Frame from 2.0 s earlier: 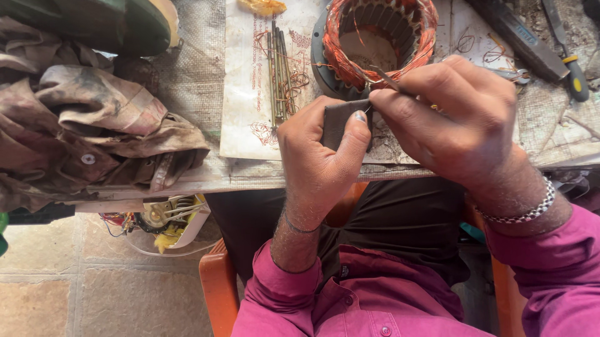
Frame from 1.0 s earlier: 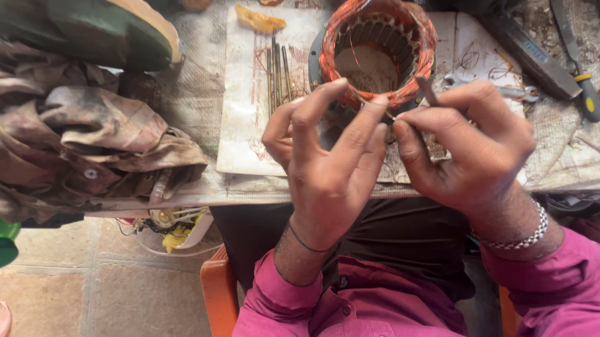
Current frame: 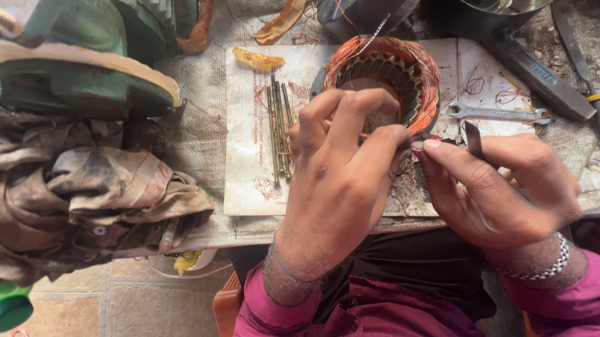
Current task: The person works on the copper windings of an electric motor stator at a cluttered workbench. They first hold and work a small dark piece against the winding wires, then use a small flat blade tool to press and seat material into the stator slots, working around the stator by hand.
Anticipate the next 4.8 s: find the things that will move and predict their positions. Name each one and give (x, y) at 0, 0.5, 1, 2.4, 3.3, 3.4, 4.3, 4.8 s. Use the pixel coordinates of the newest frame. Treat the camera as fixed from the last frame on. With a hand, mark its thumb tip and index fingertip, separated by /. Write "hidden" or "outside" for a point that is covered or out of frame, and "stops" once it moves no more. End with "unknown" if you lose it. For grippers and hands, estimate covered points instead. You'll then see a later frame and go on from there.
small flat metal blade: (473, 139) (444, 140) (486, 130) (472, 104) (440, 122) (448, 115) (417, 129) (423, 114)
left hand: (395, 158)/(404, 137) (389, 174)/(394, 145) (392, 163)/(400, 140) (386, 157)/(401, 133) (393, 155)/(405, 138) (392, 159)/(404, 135) (407, 162)/(405, 82) (407, 146)/(415, 79)
right hand: (429, 158)/(431, 144) (418, 165)/(425, 153) (446, 154)/(445, 136) (442, 139)/(435, 121) (411, 149)/(425, 140) (411, 145)/(426, 136) (434, 135)/(432, 122) (432, 129)/(436, 107)

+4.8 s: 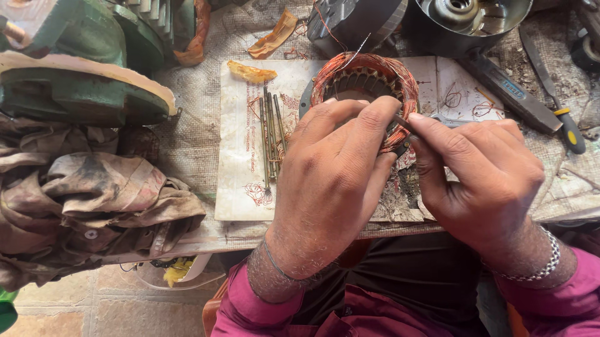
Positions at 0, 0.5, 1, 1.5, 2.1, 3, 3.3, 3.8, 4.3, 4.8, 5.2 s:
small flat metal blade: (406, 125) (419, 128) (405, 118) (409, 122) (401, 119) (397, 121) (397, 124) (398, 125) stops
left hand: (391, 154)/(396, 93) (390, 148)/(407, 95) (392, 152)/(376, 90) (393, 158)/(375, 99) (395, 157)/(390, 137) (392, 160)/(386, 143) (390, 161)/(381, 128) (390, 160)/(376, 129) (393, 163)/(361, 103) (395, 172)/(351, 96) (364, 170)/(313, 104)
right hand: (415, 140)/(417, 119) (422, 142)/(424, 110) (435, 153)/(411, 109) (432, 148)/(427, 120) (423, 144)/(419, 121) (423, 149)/(415, 123) stops

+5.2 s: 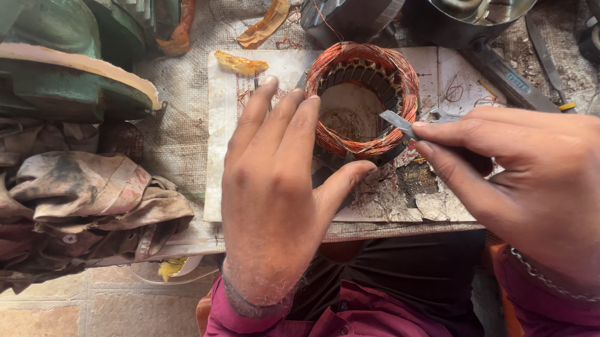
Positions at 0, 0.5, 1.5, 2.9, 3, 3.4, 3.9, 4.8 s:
small flat metal blade: (399, 124) (394, 123) (395, 126) (379, 139) (394, 137) (397, 126) (397, 122) (396, 114)
left hand: (361, 168)/(307, 97) (394, 187)/(361, 101) (372, 156)/(375, 136) (368, 163)/(368, 157) (368, 158)/(369, 152) (379, 165)/(364, 157) stops
right hand: (419, 146)/(414, 120) (420, 145)/(413, 116) (427, 148)/(414, 121) (395, 148)/(390, 128) (420, 140)/(411, 121) (420, 146)/(415, 120) (426, 136)/(425, 112) (421, 140)/(418, 109)

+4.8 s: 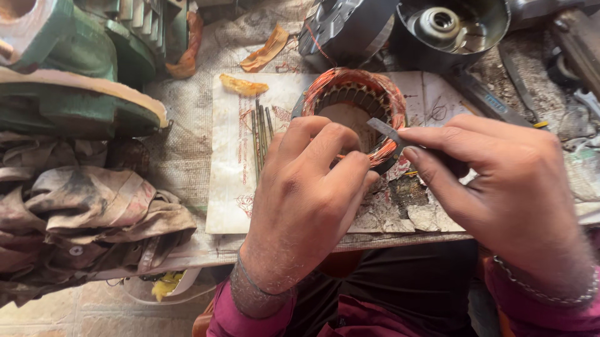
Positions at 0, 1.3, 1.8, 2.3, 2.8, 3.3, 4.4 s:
small flat metal blade: (387, 131) (379, 143) (380, 144) (380, 150) (381, 141) (377, 144) (381, 133)
left hand: (374, 181)/(360, 172) (375, 173)/(360, 172) (372, 169)/(368, 162) (367, 173)/(363, 171) (374, 169)/(360, 175) (377, 184)/(363, 170) (358, 177)/(361, 159)
right hand: (411, 155)/(406, 127) (411, 162)/(398, 138) (413, 162)/(397, 136) (412, 164)/(395, 141) (414, 161)/(405, 137) (406, 160)/(397, 135) (404, 167)/(395, 132)

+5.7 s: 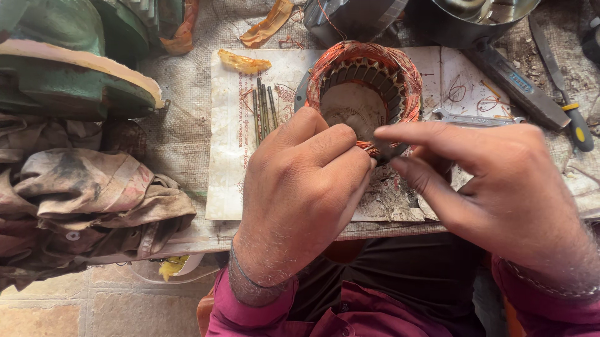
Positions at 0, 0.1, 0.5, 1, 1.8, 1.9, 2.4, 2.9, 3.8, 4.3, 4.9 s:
copper-wound motor stator: (362, 99) (362, 99) (362, 99) (362, 99) (362, 100) (361, 100) (362, 100) (364, 97) (361, 104) (347, 106) (345, 104)
small flat metal blade: (382, 145) (382, 126) (377, 133) (389, 119) (432, 78) (430, 79) (427, 78) (434, 75) (420, 85) (410, 111) (384, 134)
left hand: (369, 163)/(351, 174) (371, 165)/(352, 173) (367, 178)/(361, 154) (373, 177)/(374, 150) (368, 201)/(360, 147) (365, 203)/(354, 141) (389, 209)/(359, 140) (402, 146)/(394, 102) (380, 153)/(382, 137) (350, 153)/(364, 139) (367, 168)/(369, 133)
right hand: (396, 169)/(385, 131) (402, 157)/(393, 114) (398, 166)/(389, 122) (403, 153)/(401, 108) (446, 107)/(456, 58) (448, 110)/(455, 61) (443, 106)/(450, 62) (454, 95)/(451, 63) (446, 103)/(435, 76) (443, 123)/(435, 90) (423, 160)/(410, 130)

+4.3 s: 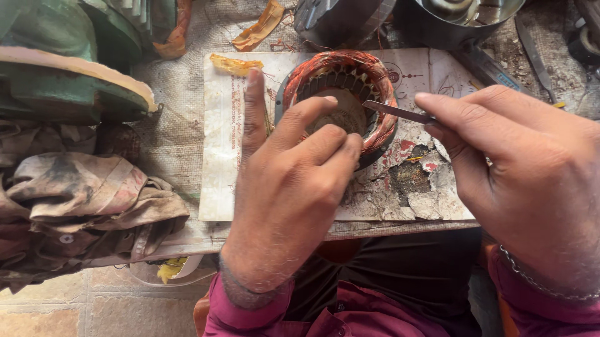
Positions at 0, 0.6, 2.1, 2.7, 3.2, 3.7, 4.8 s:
small flat metal blade: (398, 112) (374, 135) (375, 136) (375, 129) (375, 121) hidden (369, 125)
left hand: (342, 154)/(355, 140) (357, 169)/(358, 134) (353, 171)/(362, 132) (352, 169)/(361, 125) (359, 163)/(365, 118) (377, 130)/(378, 93) (376, 159)/(364, 146)
right hand: (431, 123)/(422, 91) (412, 160)/(398, 131) (438, 169)/(406, 135) (431, 169)/(400, 126) (428, 148)/(398, 116) (478, 123)/(470, 104) (421, 136)/(394, 115)

